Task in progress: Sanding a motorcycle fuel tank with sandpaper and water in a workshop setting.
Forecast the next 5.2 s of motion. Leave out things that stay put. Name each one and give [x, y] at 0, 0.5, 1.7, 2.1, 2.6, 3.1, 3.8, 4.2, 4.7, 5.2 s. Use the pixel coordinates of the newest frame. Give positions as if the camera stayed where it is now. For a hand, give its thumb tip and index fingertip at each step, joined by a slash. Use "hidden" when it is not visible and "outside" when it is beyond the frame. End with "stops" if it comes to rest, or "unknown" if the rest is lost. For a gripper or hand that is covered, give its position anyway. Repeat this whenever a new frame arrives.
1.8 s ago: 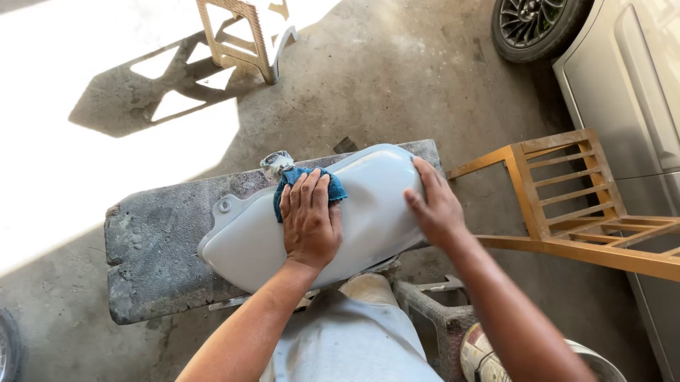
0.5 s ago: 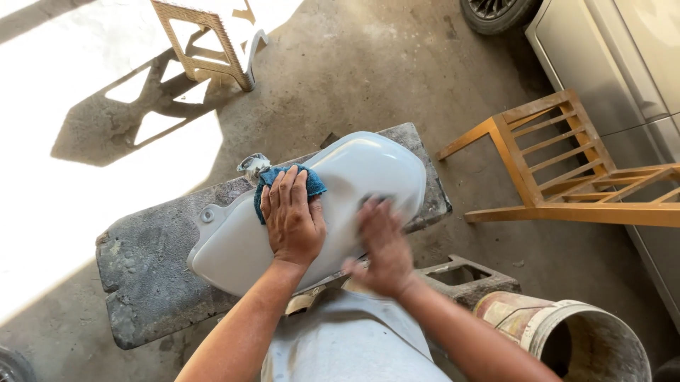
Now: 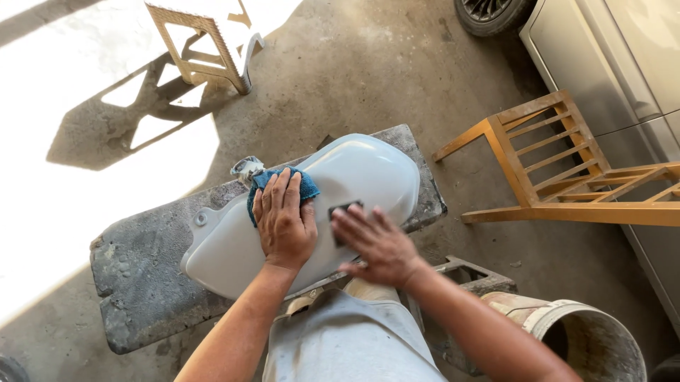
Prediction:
blue cloth: [284, 186] [334, 165] [386, 189] [351, 255] [491, 346] [594, 357] [552, 371] [532, 377] [586, 377] outside
dark sandpaper piece: [345, 219] [421, 176] [431, 173] [441, 239] outside outside [540, 343] [533, 342] [535, 356] [537, 371]
left hand: [308, 203]/[295, 174] [379, 181]/[375, 152] [410, 226]/[421, 203] [355, 273]/[368, 250] [504, 346]/[502, 338] outside/[579, 365] [538, 344]/[532, 340] [533, 341]/[529, 338] [550, 379]/[559, 374] [536, 368]/[539, 363]
right hand: [336, 273]/[337, 217] [424, 182]/[419, 165] [438, 173]/[429, 167] [454, 236]/[446, 229] outside/[543, 379] outside [502, 326]/[518, 311] [529, 381]/[521, 368] outside/[611, 381] outside/[585, 373]

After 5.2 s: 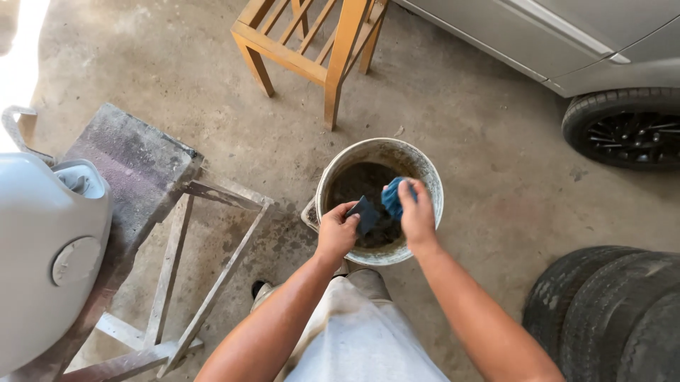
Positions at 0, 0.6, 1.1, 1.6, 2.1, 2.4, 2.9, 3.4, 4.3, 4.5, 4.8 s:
blue cloth: [395, 197] [398, 195] [382, 195] [319, 198] [32, 192] outside outside outside outside stops
dark sandpaper piece: [363, 214] [362, 217] [369, 210] [301, 222] [82, 304] outside outside outside outside outside outside
left hand: [359, 213]/[363, 205] [357, 214]/[362, 201] [377, 217]/[386, 204] [294, 226]/[296, 208] [80, 310]/[71, 295] outside outside outside outside outside outside
right hand: [404, 182]/[395, 183] [390, 185]/[392, 175] [363, 184]/[378, 194] [316, 203]/[317, 177] [17, 197]/outside outside outside outside outside stops

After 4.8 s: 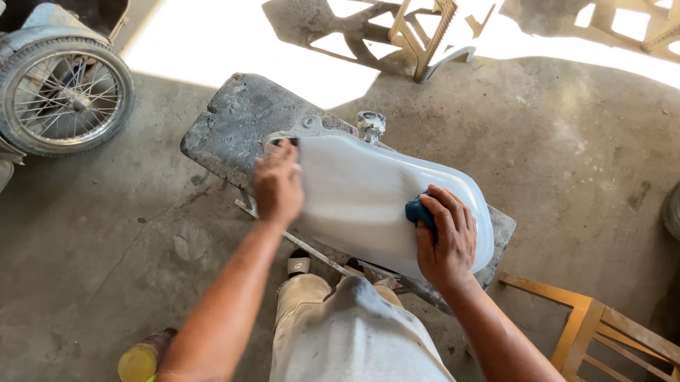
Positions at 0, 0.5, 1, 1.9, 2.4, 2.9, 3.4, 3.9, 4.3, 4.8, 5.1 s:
blue cloth: [421, 211] [422, 207] [423, 211] [426, 212] [421, 210] [382, 160] [244, 162] [356, 166] stops
dark sandpaper piece: [286, 149] [356, 156] [388, 165] [455, 174] [354, 148] [323, 168] [225, 139] [296, 129] [329, 132] [279, 129] [285, 127]
left hand: [303, 170]/[308, 155] [359, 181]/[362, 163] [392, 173]/[395, 158] [451, 174]/[457, 174] [354, 170]/[360, 151] [308, 195]/[322, 174] [223, 147]/[226, 133] [291, 141]/[300, 134] [326, 147]/[332, 137] [276, 144]/[280, 126] [280, 142]/[283, 127]
right hand: [424, 224]/[424, 198] [426, 221]/[425, 196] [428, 224]/[428, 197] [427, 227]/[431, 197] [423, 222]/[425, 194] [380, 172]/[390, 145] [251, 171]/[248, 152] [352, 175]/[365, 151] stops

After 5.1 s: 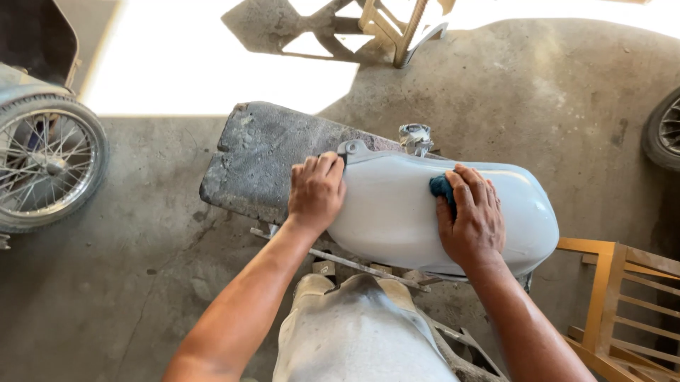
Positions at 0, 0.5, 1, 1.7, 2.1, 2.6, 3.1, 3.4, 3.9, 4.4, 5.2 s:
blue cloth: [442, 188] [438, 187] [373, 175] [372, 178] [372, 181] [392, 199] [489, 199] [515, 196] [513, 201] [509, 202] [492, 206]
dark sandpaper piece: [339, 161] [335, 153] [328, 145] [350, 143] [345, 161] [315, 181] [345, 182] [448, 178] [347, 193] [360, 223] [340, 215]
left hand: [336, 178]/[336, 162] [338, 170]/[340, 156] [334, 170]/[334, 150] [350, 160]/[358, 150] [347, 177]/[352, 167] [324, 203]/[320, 178] [351, 197]/[349, 178] [450, 207]/[449, 182] [363, 209]/[354, 191] [376, 236]/[366, 220] [360, 226]/[350, 211]
right hand: [439, 199]/[448, 172] [437, 200]/[445, 174] [377, 191]/[380, 164] [377, 192]/[379, 165] [375, 192]/[377, 165] [407, 209]/[395, 186] [490, 208]/[493, 182] [518, 206]/[523, 183] [519, 209]/[520, 184] [513, 205]/[514, 181] [499, 211]/[499, 187]

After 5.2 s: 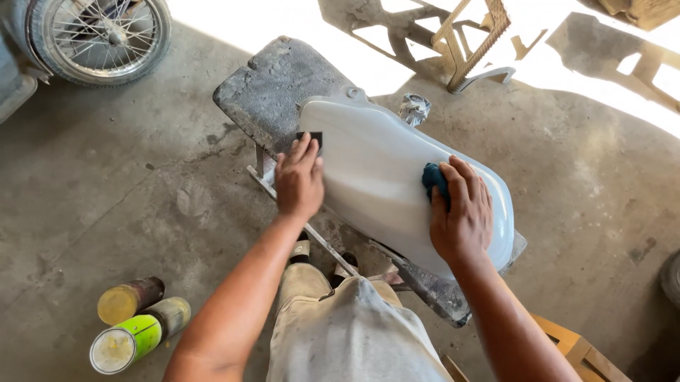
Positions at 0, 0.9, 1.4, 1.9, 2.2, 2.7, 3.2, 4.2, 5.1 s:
blue cloth: [436, 179] [414, 156] [432, 147] [418, 150] [388, 141] stops
dark sandpaper piece: [309, 143] [365, 136] [393, 136] [310, 117] [316, 158] [295, 105] [301, 114] [309, 101] [288, 129]
left hand: [322, 163]/[319, 144] [355, 164]/[371, 146] [374, 162]/[393, 147] [304, 137]/[314, 120] [309, 185]/[321, 166] [295, 132]/[304, 110] [299, 127]/[301, 107] [305, 117]/[315, 106] [289, 135]/[292, 120]
right hand: [440, 187]/[449, 163] [413, 162]/[425, 141] [427, 154]/[443, 139] [417, 155]/[432, 139] [386, 147]/[400, 128] stops

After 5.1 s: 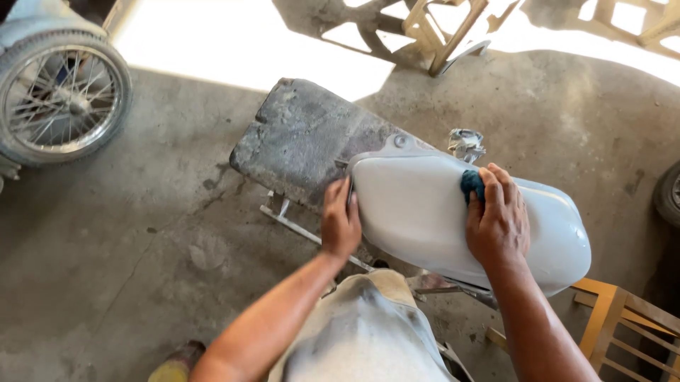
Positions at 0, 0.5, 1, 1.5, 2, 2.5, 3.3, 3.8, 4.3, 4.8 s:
blue cloth: [473, 184] [474, 182] [491, 205] [545, 224] [541, 224] [504, 203] [524, 230] [427, 221] [551, 229] [568, 237]
dark sandpaper piece: [348, 188] [409, 230] [400, 176] [436, 174] [447, 231] [408, 229] [310, 176] [370, 161] [511, 253] [509, 246]
left hand: [353, 194]/[348, 177] [404, 259]/[409, 228] [429, 217]/[414, 175] [483, 221]/[443, 168] [460, 265]/[434, 211] [404, 264]/[415, 228] [307, 180]/[312, 167] [365, 178]/[373, 161] [506, 291]/[514, 255] [523, 297]/[512, 242]
right hand: [472, 192]/[482, 170] [475, 194]/[484, 171] [496, 211]/[498, 186] [547, 230]/[556, 208] [543, 229]/[552, 206] [502, 213]/[518, 190] [526, 241]/[544, 220] [441, 239]/[435, 210] [556, 237]/[569, 216] [574, 245]/[590, 225]

